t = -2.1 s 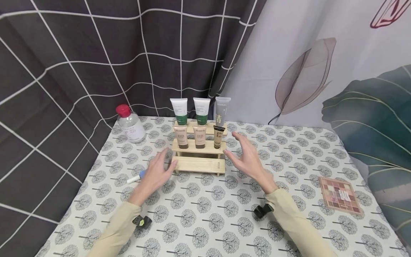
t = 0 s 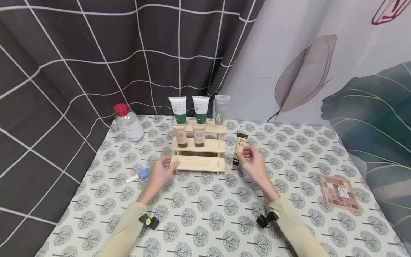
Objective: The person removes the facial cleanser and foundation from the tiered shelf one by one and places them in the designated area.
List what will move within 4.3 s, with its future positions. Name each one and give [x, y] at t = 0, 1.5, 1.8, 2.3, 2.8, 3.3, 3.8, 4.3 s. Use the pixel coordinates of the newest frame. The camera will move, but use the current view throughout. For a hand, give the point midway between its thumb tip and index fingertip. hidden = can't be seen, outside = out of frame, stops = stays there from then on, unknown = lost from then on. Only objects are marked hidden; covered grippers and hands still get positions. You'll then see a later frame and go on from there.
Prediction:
small gold tube with black cap: [240, 148] [236, 164] stops
beige BB cream tube: [199, 136] [199, 136] [199, 136] [199, 136] [199, 136] [199, 135] [205, 133] [217, 133]
right hand: [242, 153] [242, 159] [238, 151] [221, 142] [207, 139] [204, 141] [210, 141] [222, 141]

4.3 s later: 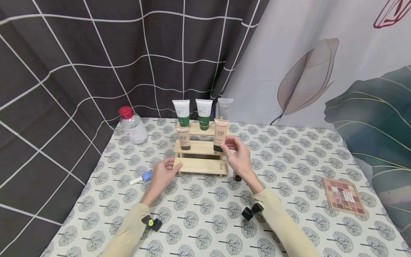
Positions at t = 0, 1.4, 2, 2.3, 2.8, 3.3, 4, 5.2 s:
beige BB cream tube: [220, 136] [254, 158] [254, 166] [254, 167] [254, 170] stops
beige BB cream tube: [184, 138] [184, 138] [184, 138] [184, 138] [184, 138] [184, 138] [184, 138] [192, 136]
right hand: [225, 143] [261, 167] [261, 175] [263, 176] [259, 158] [238, 146] [200, 141] [197, 143]

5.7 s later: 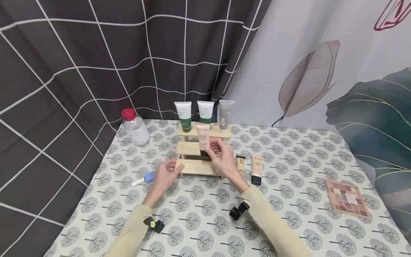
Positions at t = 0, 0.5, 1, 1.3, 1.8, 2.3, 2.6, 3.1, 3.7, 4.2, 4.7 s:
beige BB cream tube: [204, 139] [217, 142] [236, 143] [246, 145] [261, 149] [273, 157] [277, 165] [276, 172] stops
right hand: [209, 147] [222, 150] [240, 150] [250, 152] [265, 156] [279, 165] [283, 174] [283, 178] [287, 178] [276, 155] [252, 133]

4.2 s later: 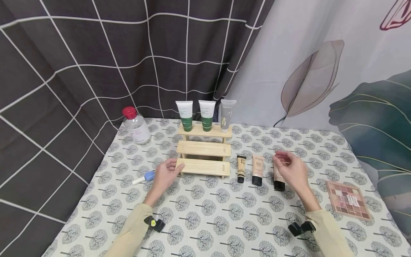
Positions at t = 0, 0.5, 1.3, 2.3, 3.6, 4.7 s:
clear tube with white cap: [227, 114] [227, 114] [226, 114] [247, 117] [244, 139] [245, 145]
right hand: [278, 155] [253, 133] [229, 125] [248, 130] [245, 148] [236, 121]

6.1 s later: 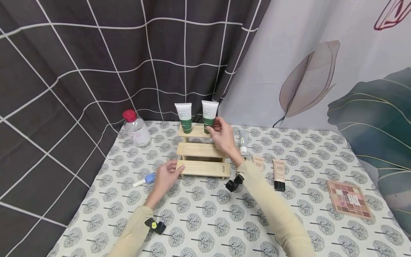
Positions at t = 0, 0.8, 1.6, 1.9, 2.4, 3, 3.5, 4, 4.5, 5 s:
white and green cleanser tube: [209, 116] [227, 114] [247, 118] [254, 123] [261, 132] [259, 140] [258, 142] [260, 143] stops
right hand: [212, 124] [228, 122] [248, 127] [255, 131] [264, 138] [263, 145] [262, 146] [266, 140] [257, 125] [231, 119]

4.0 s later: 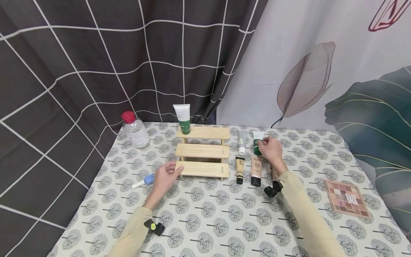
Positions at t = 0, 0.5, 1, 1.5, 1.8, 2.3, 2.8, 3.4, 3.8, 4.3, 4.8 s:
white and green cleanser tube: [183, 119] [183, 119] [183, 119] [183, 119] [183, 119] [184, 119] [190, 116] [206, 114] [215, 116] [226, 116] [238, 116]
right hand: [264, 141] [255, 125] [229, 119] [201, 122] [193, 124] [188, 126] [193, 124] [208, 123] [216, 125] [227, 124] [238, 125]

